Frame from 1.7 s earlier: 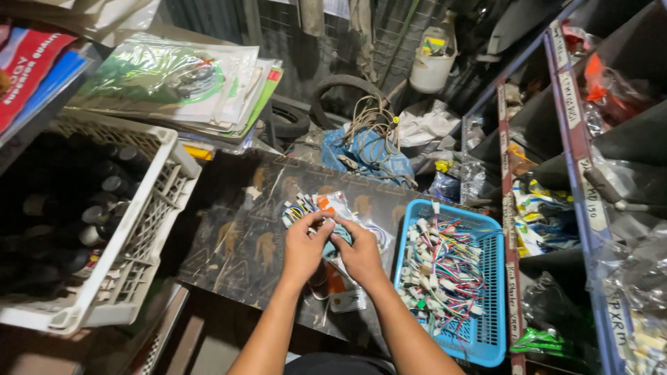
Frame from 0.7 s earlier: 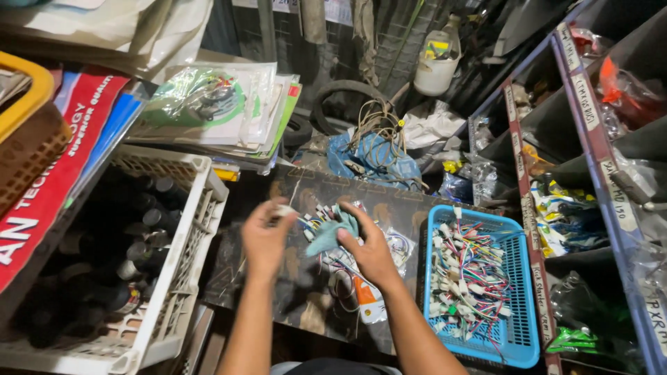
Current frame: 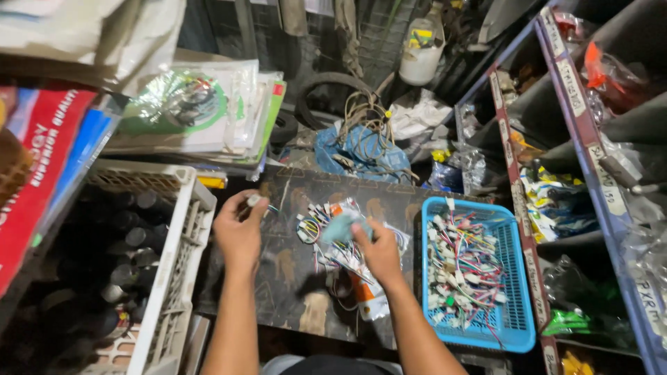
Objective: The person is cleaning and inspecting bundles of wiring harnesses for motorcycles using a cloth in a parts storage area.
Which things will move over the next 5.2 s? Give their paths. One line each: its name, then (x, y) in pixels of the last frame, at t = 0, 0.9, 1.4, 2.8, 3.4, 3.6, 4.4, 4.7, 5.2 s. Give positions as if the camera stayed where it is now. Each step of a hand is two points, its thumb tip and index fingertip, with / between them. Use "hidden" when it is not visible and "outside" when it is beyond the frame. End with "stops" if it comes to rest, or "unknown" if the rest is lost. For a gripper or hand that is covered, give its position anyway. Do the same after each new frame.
teal cleaning cloth: (342, 230) (407, 235) (416, 243) (436, 259) (336, 282) (327, 285) (335, 281) (366, 242) (415, 261)
short wiring harness with white plugs: (260, 203) (384, 239) (396, 236) hidden hidden hidden hidden hidden hidden
blue, red and white wiring harness: hidden hidden hidden hidden (320, 275) (316, 276) (316, 264) (338, 262) (395, 258)
left hand: (267, 201)/(255, 193) (386, 250)/(391, 231) (400, 249)/(388, 226) (396, 258)/(399, 259) (317, 278)/(300, 274) (312, 270)/(305, 269) (322, 270)/(317, 269) (327, 258)/(331, 255) (390, 256)/(387, 254)
right hand: (354, 228)/(353, 232) (397, 226)/(392, 225) (435, 230)/(426, 225) (432, 267)/(425, 252) (335, 278)/(329, 265) (325, 282)/(321, 269) (331, 271)/(325, 265) (370, 232)/(366, 226) (408, 251)/(410, 257)

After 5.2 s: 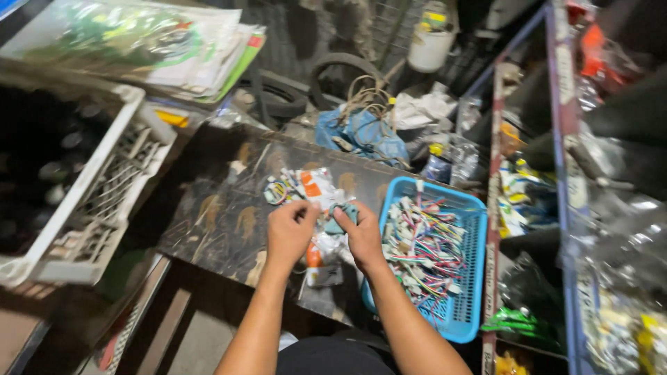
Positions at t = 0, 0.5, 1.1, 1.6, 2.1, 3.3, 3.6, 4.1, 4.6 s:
teal cleaning cloth: (340, 219) (363, 234) (354, 245) (356, 240) (348, 242) (356, 240) (341, 243) stops
blue, red and white wiring harness: (322, 214) (354, 216) (336, 220) (344, 219) (337, 227) (346, 227) (333, 225) (335, 230) (331, 230)
left hand: (317, 211)/(317, 211) (352, 212)/(360, 209) (323, 203)/(337, 205) (340, 217)/(351, 217) (338, 228)/(346, 225) (355, 232)/(354, 222) (334, 232)/(331, 222) (333, 235)/(332, 228) (331, 236)/(330, 233)
right hand: (334, 208)/(336, 215) (357, 219)/(357, 230) (343, 232)/(349, 248) (343, 230)/(349, 242) (329, 241)/(337, 236) (362, 218)/(345, 213) (335, 241)/(340, 216) (345, 238)/(341, 227) (335, 239)/(333, 250)

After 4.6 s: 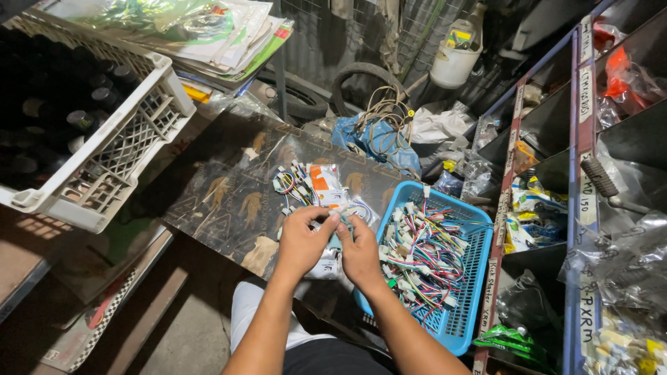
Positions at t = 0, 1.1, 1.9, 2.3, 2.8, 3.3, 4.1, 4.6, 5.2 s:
teal cleaning cloth: (342, 228) (330, 240) (332, 237) (338, 236) (339, 240) (338, 208) (346, 214) (328, 234) (343, 204)
blue, red and white wiring harness: (336, 215) (313, 223) (323, 218) (330, 221) (327, 220) (326, 223) (331, 213) (320, 215) (301, 184)
left hand: (335, 220)/(334, 217) (301, 205)/(309, 201) (328, 223)/(326, 215) (330, 224)/(331, 222) (314, 214)/(325, 212) (328, 217)/(330, 217) (328, 220)/(326, 211) (317, 215)/(321, 211) (278, 191)/(274, 189)
right hand: (338, 222)/(335, 234) (327, 237)/(328, 245) (330, 229)/(329, 226) (334, 231)/(323, 233) (337, 226)/(331, 245) (328, 221)/(331, 219) (354, 212)/(353, 201) (327, 223)/(336, 237) (354, 195)/(343, 201)

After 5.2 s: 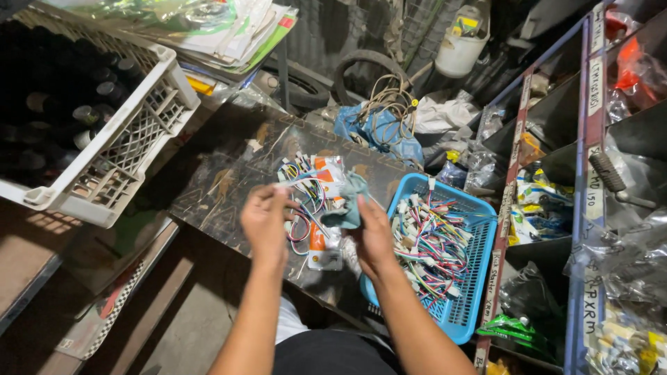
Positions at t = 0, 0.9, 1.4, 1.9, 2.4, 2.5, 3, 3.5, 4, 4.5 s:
teal cleaning cloth: (349, 203) (311, 194) (297, 170) (292, 179) (328, 203) (342, 203) (393, 214) (409, 237) (427, 255) (353, 217)
blue, red and white wiring harness: (305, 182) (310, 172) (291, 153) (293, 174) (316, 197) (325, 201) (369, 180) (406, 205) (406, 226) hidden
left hand: (282, 189)/(277, 186) (301, 193)/(306, 210) (281, 175)/(288, 185) (279, 188)/(267, 205) (302, 198)/(297, 209) (313, 204)/(307, 216) (353, 194)/(351, 206) (392, 206)/(389, 222) (392, 223)/(388, 233) (329, 207)/(331, 213)
right hand: (361, 194)/(348, 200) (312, 178)/(312, 188) (283, 163)/(310, 160) (296, 181)/(289, 184) (333, 201)/(326, 198) (346, 199)/(343, 198) (397, 208)/(414, 189) (419, 208)/(412, 207) (439, 228)/(428, 234) (359, 194)/(352, 197)

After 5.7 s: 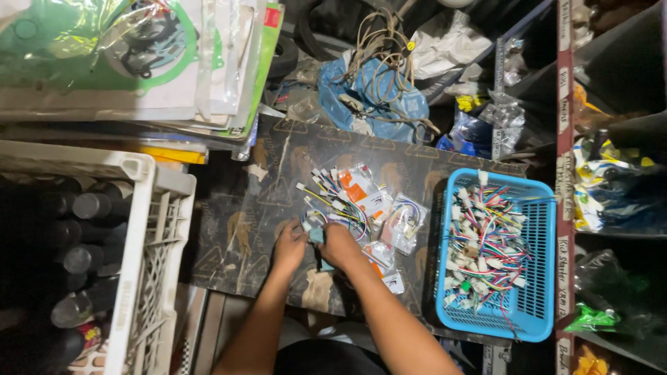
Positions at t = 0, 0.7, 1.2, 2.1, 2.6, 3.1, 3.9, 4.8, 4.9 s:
teal cleaning cloth: (317, 237) (418, 247) (492, 269) (480, 264) (478, 261) (505, 266) (512, 271) (512, 279) (515, 279)
multicolored wiring harness with white connectors: (311, 221) (396, 231) (469, 270) (453, 270) (448, 266) (455, 259) (459, 243) (472, 256) (474, 258)
left hand: (305, 232)/(299, 223) (401, 229)/(403, 223) (469, 259)/(476, 247) (466, 255)/(462, 248) (450, 255)/(451, 243) (420, 220)/(436, 227) (347, 196)/(355, 241) (381, 219)/(384, 262) (383, 220)/(389, 262)
right hand: (320, 246)/(323, 233) (411, 238)/(404, 231) (476, 255)/(468, 260) (460, 258)/(458, 262) (457, 254)/(460, 261) (497, 240)/(488, 244) (534, 245)/(515, 230) (545, 243)/(515, 237) (547, 245)/(521, 245)

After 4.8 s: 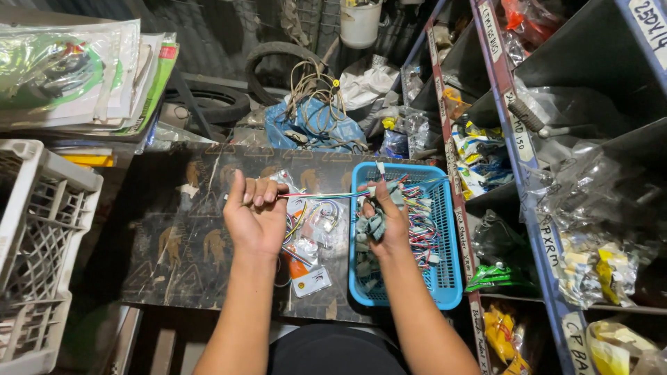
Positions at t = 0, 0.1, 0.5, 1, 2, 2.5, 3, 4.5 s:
teal cleaning cloth: (375, 217) (378, 217) (392, 215) (389, 210) (321, 206) (328, 200) (351, 188) (355, 199)
multicolored wiring harness with white connectors: (323, 195) (326, 196) (329, 198) (322, 187) (267, 162) (271, 154) (285, 164) (291, 166)
left hand: (234, 169)/(242, 203) (236, 170)/(247, 203) (264, 176)/(278, 172) (262, 179)/(267, 182) (195, 142)/(215, 140) (203, 130)/(222, 130) (212, 135)/(230, 133) (214, 148)/(230, 143)
right hand: (387, 180)/(372, 184) (390, 182)/(379, 189) (388, 184)/(384, 182) (378, 193)/(383, 185) (318, 205)/(311, 198) (320, 196)/(320, 192) (334, 191)/(349, 177) (337, 190)/(346, 185)

